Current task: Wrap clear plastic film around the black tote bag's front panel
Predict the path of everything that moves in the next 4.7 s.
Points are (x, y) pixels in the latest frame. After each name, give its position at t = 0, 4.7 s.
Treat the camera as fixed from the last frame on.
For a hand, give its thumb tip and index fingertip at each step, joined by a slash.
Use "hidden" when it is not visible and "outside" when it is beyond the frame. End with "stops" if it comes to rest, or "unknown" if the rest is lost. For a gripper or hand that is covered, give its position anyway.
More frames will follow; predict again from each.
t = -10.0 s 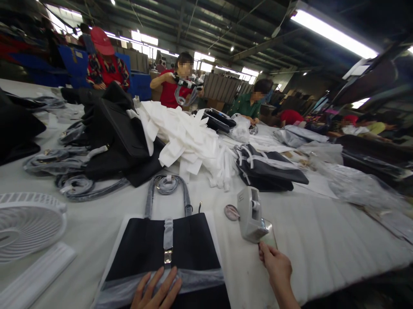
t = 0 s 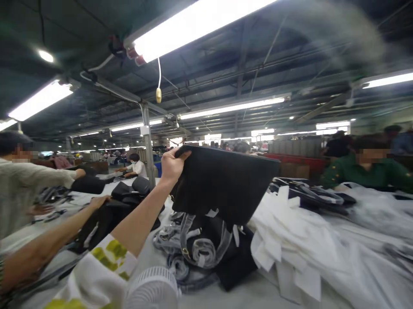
black tote bag: (223, 185) outside
left hand: (190, 151)/(188, 150) outside

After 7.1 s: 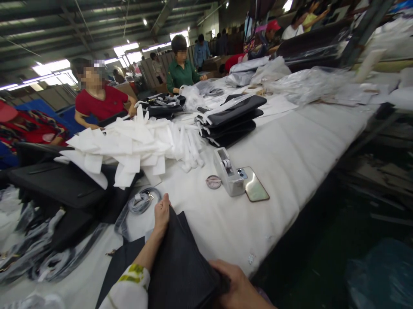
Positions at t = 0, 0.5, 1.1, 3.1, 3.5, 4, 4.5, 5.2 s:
black tote bag: (168, 266) (180, 252) (176, 259) (177, 260) (174, 252) (151, 266) (123, 285) (128, 269)
left hand: (166, 193)/(170, 207) (174, 194)/(173, 207) (200, 241)/(203, 233) (199, 213)/(190, 218) (202, 208)/(192, 212) (79, 258)/(92, 260) outside/(98, 298) (121, 249)/(124, 249)
right hand: (212, 298)/(201, 267) (208, 296)/(205, 252) (206, 294)/(204, 273) (213, 222)/(207, 239) (196, 241)/(196, 239) unknown

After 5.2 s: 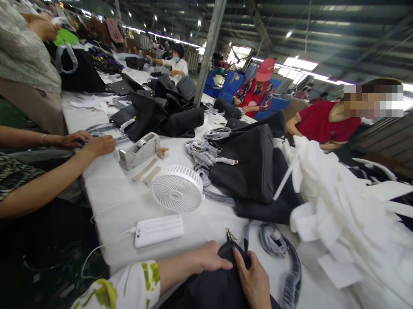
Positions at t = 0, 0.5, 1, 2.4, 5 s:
black tote bag: (218, 290) outside outside outside outside
left hand: (232, 268)/(228, 266) (232, 269)/(227, 252) outside/(209, 280) outside/(203, 280) (205, 291)/(195, 268)
right hand: (236, 250)/(242, 258) (298, 286)/(287, 275) unknown

